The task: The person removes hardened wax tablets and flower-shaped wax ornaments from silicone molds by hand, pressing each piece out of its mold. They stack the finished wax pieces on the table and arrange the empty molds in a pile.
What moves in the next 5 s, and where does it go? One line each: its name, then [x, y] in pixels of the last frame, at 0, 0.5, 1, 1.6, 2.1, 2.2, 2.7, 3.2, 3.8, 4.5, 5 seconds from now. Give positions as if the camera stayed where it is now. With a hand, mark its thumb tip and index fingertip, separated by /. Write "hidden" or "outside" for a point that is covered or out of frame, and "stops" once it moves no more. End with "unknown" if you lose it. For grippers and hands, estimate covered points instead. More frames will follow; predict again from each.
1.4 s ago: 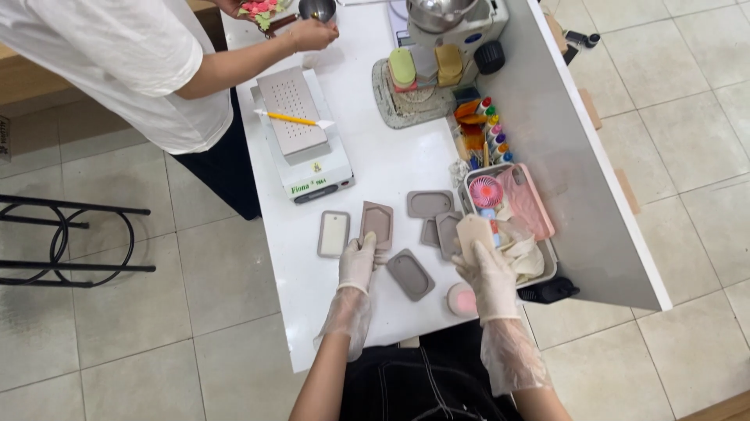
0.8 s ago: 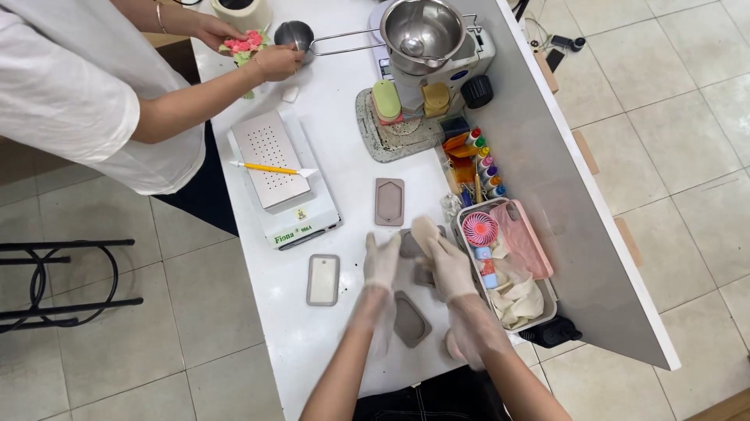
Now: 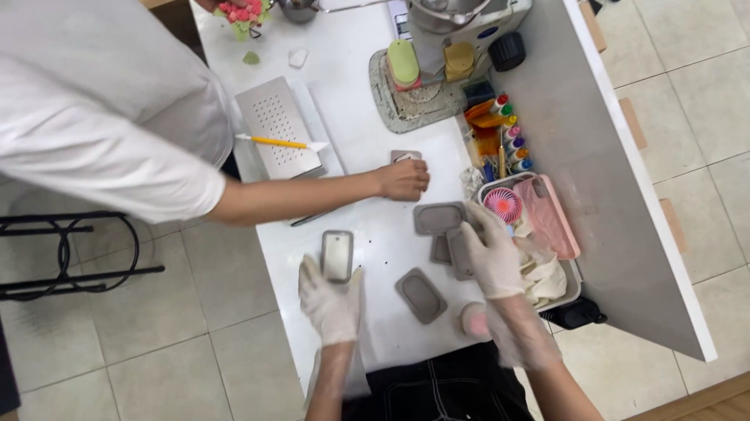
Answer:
grey silicone mold with white wax tablet: [336, 256] [356, 254] [444, 300] [459, 313] [441, 344] [439, 344] [438, 338] [431, 313] [430, 319] [396, 357] [393, 346]
small white wax piece with hole: hidden hidden hidden outside outside outside outside [442, 381] [431, 371] [400, 404] [432, 379]
left hand: [361, 274]/[301, 258] [375, 272]/[352, 257] [430, 303]/[439, 303] [430, 302]/[451, 310] [420, 296]/[437, 302] [417, 297]/[436, 297] [422, 288]/[438, 293] [406, 279]/[421, 278] [406, 280]/[430, 285] [385, 312]/[400, 319] [385, 310]/[393, 315]
right hand: [460, 224]/[468, 202] [432, 297]/[432, 276] [466, 287]/[453, 282] [494, 294]/[474, 289] [446, 343]/[444, 321] [444, 340]/[443, 316] [432, 328]/[436, 303] [440, 297]/[445, 274] [447, 286]/[433, 287] [411, 343]/[407, 309] [422, 314]/[410, 304]

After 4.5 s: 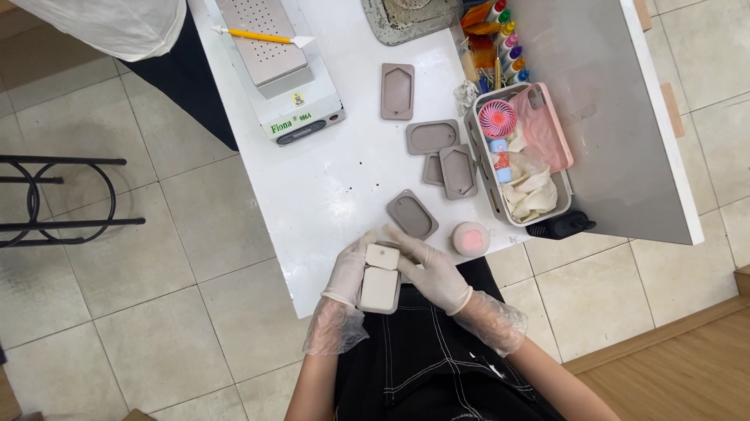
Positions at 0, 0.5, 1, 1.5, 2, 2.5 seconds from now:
grey silicone mold with white wax tablet: [380, 280] [378, 271] [357, 263] [372, 240] [403, 255] [407, 266]
small white wax piece with hole: [382, 255] [416, 222] [385, 239] stops
left hand: [369, 233]/[384, 242] [369, 231]/[377, 240] [336, 228]/[349, 236] [340, 210]/[354, 224] [379, 201]/[395, 220] [383, 219]/[394, 241]
right hand: [394, 259]/[391, 229] [406, 230]/[394, 222] [405, 247]/[426, 195] [402, 211]/[405, 190] [390, 241]/[384, 230] [391, 251]/[393, 243]

